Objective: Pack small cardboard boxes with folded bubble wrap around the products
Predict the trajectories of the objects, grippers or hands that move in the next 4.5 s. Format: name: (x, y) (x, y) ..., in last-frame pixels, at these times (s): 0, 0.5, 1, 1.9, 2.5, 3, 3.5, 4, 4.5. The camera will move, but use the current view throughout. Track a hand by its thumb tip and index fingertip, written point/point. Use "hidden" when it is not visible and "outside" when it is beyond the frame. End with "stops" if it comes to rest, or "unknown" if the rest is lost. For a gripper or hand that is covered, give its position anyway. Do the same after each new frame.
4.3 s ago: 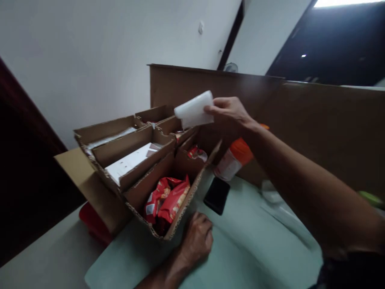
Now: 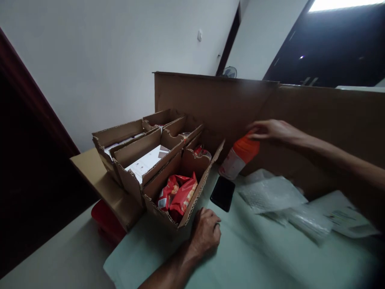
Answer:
small cardboard box with red snack bags: (177, 191) (177, 191) (177, 191) (177, 191) (173, 202) (236, 245) outside (319, 288) (324, 287)
rectangular bubble wrap sheet: (274, 194) (274, 194) (274, 194) (274, 194) (274, 194) (274, 194) (274, 194) (274, 194) outside
curled bubble wrap piece: hidden hidden (178, 100) (261, 184) stops

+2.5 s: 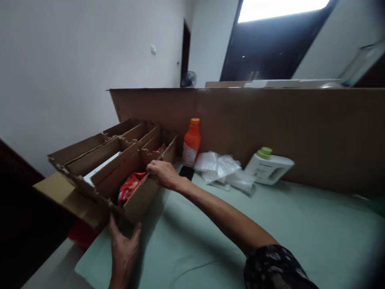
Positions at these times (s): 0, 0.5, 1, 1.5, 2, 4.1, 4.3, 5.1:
small cardboard box with red snack bags: (132, 191) (177, 206) (234, 226) (236, 219) (235, 216) (241, 210) stops
rectangular bubble wrap sheet: (226, 167) (226, 167) (226, 167) (226, 167) (316, 213) outside outside (219, 275)
right hand: (152, 175)/(148, 174) outside/(246, 284) (282, 281)/(265, 258) (256, 180)/(252, 177) (357, 246)/(351, 240) outside outside outside

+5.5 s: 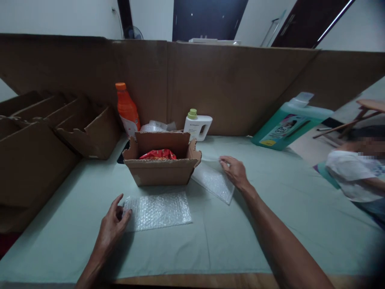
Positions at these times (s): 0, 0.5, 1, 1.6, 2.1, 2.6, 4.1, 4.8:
rectangular bubble wrap sheet: (158, 211) (151, 206) (151, 206) (151, 206) hidden hidden hidden hidden
bubble wrap strip: (214, 165) (194, 228) (167, 288) (151, 211) (154, 200) (155, 185) (136, 222) (137, 220)
left hand: (131, 206)/(123, 195) (167, 247)/(179, 219) (161, 273)/(162, 268) (136, 209)/(141, 199) (135, 206)/(132, 203) (129, 207)/(131, 188) (138, 247)/(140, 224) (141, 232)/(139, 212)
right hand: (222, 162)/(217, 162) (219, 242)/(208, 243) (209, 250)/(203, 253) (177, 202)/(174, 197) (180, 202)/(182, 199) (185, 209)/(175, 198) (164, 258)/(152, 249) (160, 240)/(154, 230)

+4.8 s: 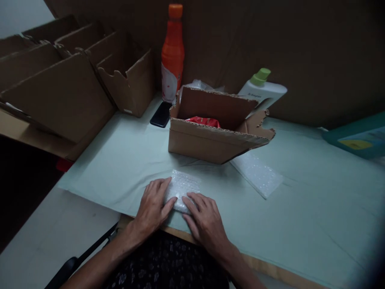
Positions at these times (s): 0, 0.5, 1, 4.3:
bubble wrap strip: (183, 191) (181, 208) (263, 182) hidden
left hand: (172, 197)/(171, 179) (179, 210)/(171, 178) (189, 182)/(189, 150) (338, 229)/(354, 218)
right hand: (189, 209)/(184, 199) (192, 226)/(192, 197) (273, 184)/(274, 171) unknown

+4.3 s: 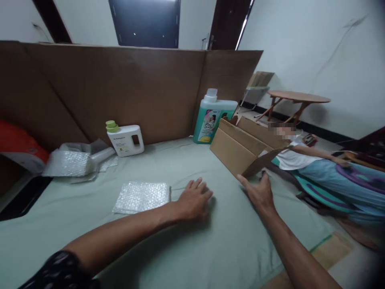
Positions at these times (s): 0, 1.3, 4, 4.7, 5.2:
small cardboard box with red and pink packets: outside outside hidden (50, 196) (58, 182)
long bubble wrap strip: (143, 197) (85, 178) (138, 213) stops
left hand: (206, 210)/(211, 192) outside unknown

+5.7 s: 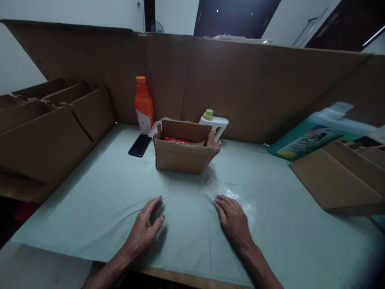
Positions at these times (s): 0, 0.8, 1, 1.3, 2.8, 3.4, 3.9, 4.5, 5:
long bubble wrap strip: (232, 201) (207, 219) (187, 207) (183, 205) (179, 240) (177, 216) (177, 214) (179, 216) (175, 225)
left hand: (163, 214)/(161, 197) (150, 210)/(155, 194) (133, 197)/(135, 182) (152, 206)/(161, 197) (165, 202)/(176, 186) (165, 235)/(166, 208) (164, 238)/(169, 222) (168, 227)/(171, 210) (167, 231)/(159, 208)
right hand: (215, 206)/(210, 203) (253, 228)/(255, 228) (243, 232)/(247, 227) (202, 219)/(197, 206) unknown

